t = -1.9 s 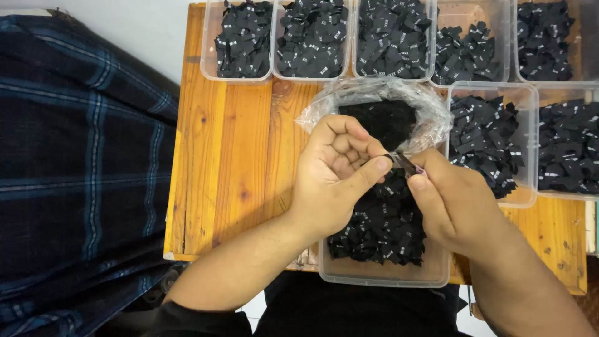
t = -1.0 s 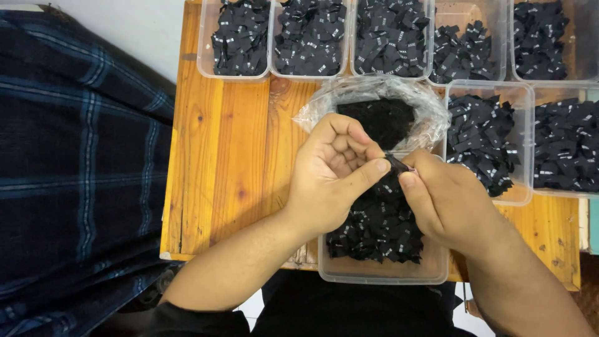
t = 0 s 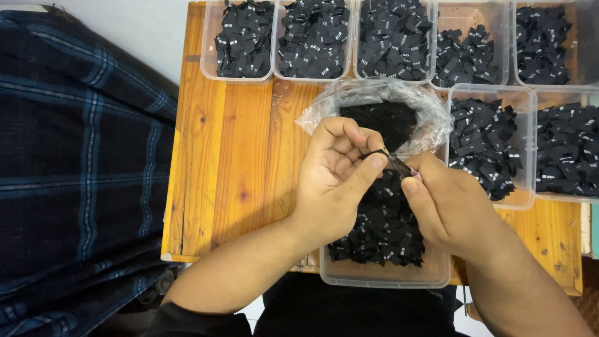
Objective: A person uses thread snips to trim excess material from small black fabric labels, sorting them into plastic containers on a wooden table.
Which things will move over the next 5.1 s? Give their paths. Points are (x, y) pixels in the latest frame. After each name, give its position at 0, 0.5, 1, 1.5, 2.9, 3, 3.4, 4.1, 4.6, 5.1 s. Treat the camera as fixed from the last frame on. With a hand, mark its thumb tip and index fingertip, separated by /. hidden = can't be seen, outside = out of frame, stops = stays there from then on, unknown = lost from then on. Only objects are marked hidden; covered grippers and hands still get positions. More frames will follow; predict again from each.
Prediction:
pink-handled thread snips: (410, 172) (412, 173) (412, 172) (413, 171) (422, 158) (430, 155) (439, 149) (458, 152) (456, 147) (451, 156)
small black fabric label: (376, 153) (378, 154) (378, 154) (383, 155) (385, 154) (381, 150) (381, 152) (404, 164) (391, 157) (399, 159)
left hand: (380, 159)/(361, 145) (382, 159)/(362, 145) (384, 160)/(361, 145) (383, 161)/(359, 146) (386, 159)/(372, 149) (382, 155)/(370, 145) (384, 158)/(379, 143) (404, 175)/(396, 154) (393, 164)/(390, 141) (397, 172)/(390, 136)
right hand: (411, 183)/(407, 176) (412, 182)/(408, 175) (412, 179)/(411, 178) (414, 181)/(409, 173) (417, 168)/(422, 151) (421, 162)/(430, 129) (427, 156)/(434, 106) (419, 156)/(419, 158) (425, 151)/(418, 149) (412, 166)/(414, 159)

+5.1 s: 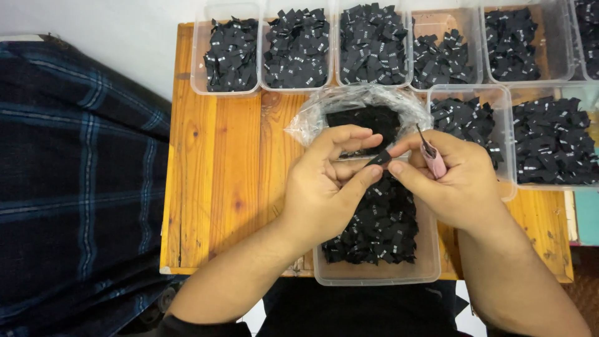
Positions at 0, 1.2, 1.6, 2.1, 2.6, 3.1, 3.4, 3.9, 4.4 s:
pink-handled thread snips: (430, 154) (521, 137) (496, 157) (471, 169) (434, 183) (426, 156) (420, 160) (433, 150) (438, 139)
small black fabric label: hidden hidden hidden hidden (383, 180) (388, 155) (383, 160) (391, 147) (377, 144)
left hand: (378, 172)/(369, 138) (346, 213)/(377, 219) (342, 206)/(366, 204) (353, 197)/(360, 206) (378, 175)/(383, 167) (360, 143)/(363, 132) (380, 149)/(383, 151) (370, 145)/(376, 131) (374, 146)/(370, 147)
right hand: (394, 165)/(395, 158) (498, 144)/(495, 118) (471, 163)/(458, 136) (451, 175)/(433, 149) (405, 196)/(399, 182) (396, 167)/(400, 168) (389, 171)/(393, 170) (399, 160)/(403, 161) (397, 148)/(396, 144)

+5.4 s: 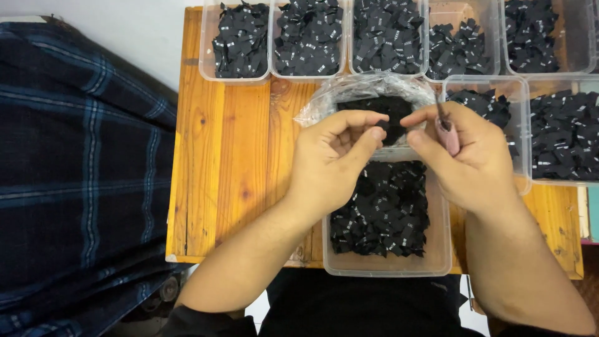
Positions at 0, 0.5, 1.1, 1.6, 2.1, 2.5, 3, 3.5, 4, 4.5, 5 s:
pink-handled thread snips: (446, 127) (414, 145) (411, 145) (410, 145) (413, 146) stops
small black fabric label: (384, 125) (378, 128) (378, 130) (379, 131) (378, 132) (382, 135) (382, 136) (383, 136) stops
left hand: (379, 133)/(385, 122) (376, 135)/(379, 131) (379, 137)/(381, 132) (379, 139)/(381, 133) (378, 140)/(381, 131) (383, 143)/(385, 137) (381, 143)/(384, 135) (383, 144)/(387, 137) (385, 146)/(388, 137) (384, 145)/(387, 138) (388, 148)/(390, 142)
right hand: (412, 133)/(408, 126) (413, 151)/(404, 148) (409, 151)/(402, 147) (409, 151)/(404, 148) (413, 151)/(407, 148) (412, 152)/(405, 151) stops

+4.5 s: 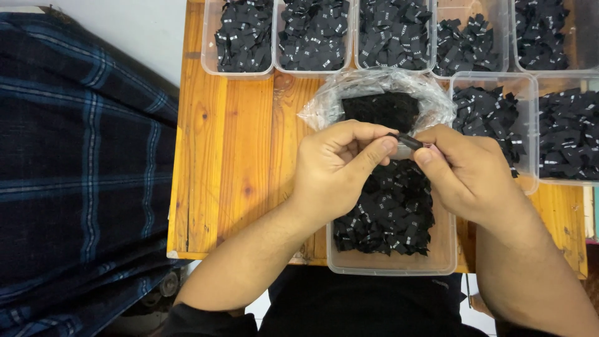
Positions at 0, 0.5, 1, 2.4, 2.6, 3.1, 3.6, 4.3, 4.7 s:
pink-handled thread snips: (423, 145) (421, 146) (420, 146) (420, 147) (425, 145) (420, 148) (432, 137) (444, 148) (454, 143)
small black fabric label: (392, 136) (394, 137) (394, 138) (396, 139) (396, 139) (397, 139) (390, 132) (388, 130) (405, 140)
left hand: (392, 142)/(396, 135) (397, 145)/(399, 139) (397, 146)/(398, 139) (398, 148)/(399, 143) (396, 147)/(398, 139) (399, 149)/(401, 143) (388, 141)/(395, 119) (380, 132)/(380, 126) (395, 146)/(392, 138)
right hand: (423, 150)/(412, 151) (422, 151)/(413, 152) (419, 152)/(406, 151) (420, 151)/(417, 161) (427, 148)/(413, 152) (421, 151)/(414, 158) (432, 142)/(421, 138) (423, 163)/(426, 128) (417, 148)/(418, 136)

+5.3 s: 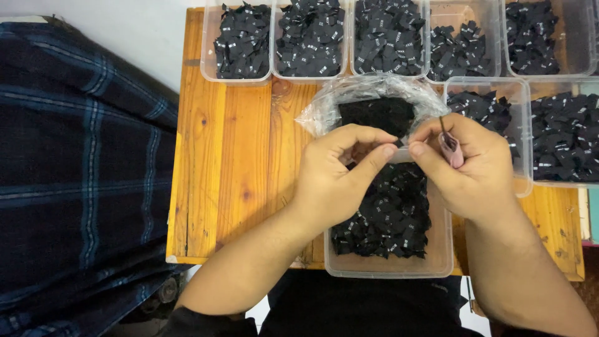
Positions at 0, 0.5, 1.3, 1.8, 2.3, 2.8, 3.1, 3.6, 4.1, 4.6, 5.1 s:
pink-handled thread snips: (448, 143) (445, 143) (411, 149) (408, 152) (408, 152) (409, 151) (409, 151) (411, 148) (409, 153) stops
small black fabric label: (400, 143) (401, 145) (373, 131) (377, 136) (377, 138) (377, 135) (380, 138) stops
left hand: (392, 148)/(395, 141) (396, 152)/(398, 142) (372, 138)/(372, 138) (377, 143)/(377, 143) (378, 143)/(378, 146) (376, 142)/(377, 142) (379, 144)/(381, 146) (380, 144)/(379, 145) (381, 146)/(381, 148) stops
right hand: (414, 143)/(417, 144) (411, 143)/(414, 145) (412, 154)/(401, 157) (409, 157)/(398, 161) (409, 157)/(399, 161) (411, 156)/(402, 160) (411, 155)/(402, 161) (413, 151)/(405, 161) (411, 157)/(400, 163) stops

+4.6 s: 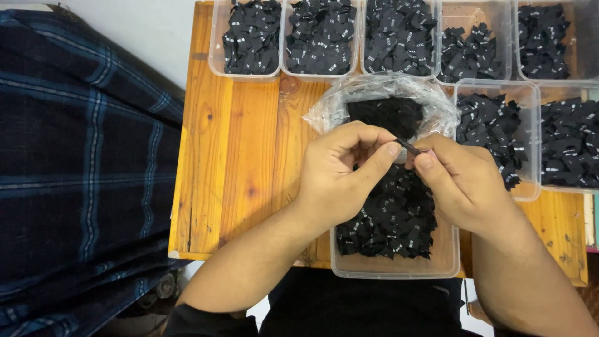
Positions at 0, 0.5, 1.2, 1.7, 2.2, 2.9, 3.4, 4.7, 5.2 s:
left hand: (396, 146)/(398, 148) (395, 147)/(396, 148) (392, 148)/(391, 154) (388, 143)/(387, 140) (387, 142)/(386, 140) (388, 144)/(387, 144) stops

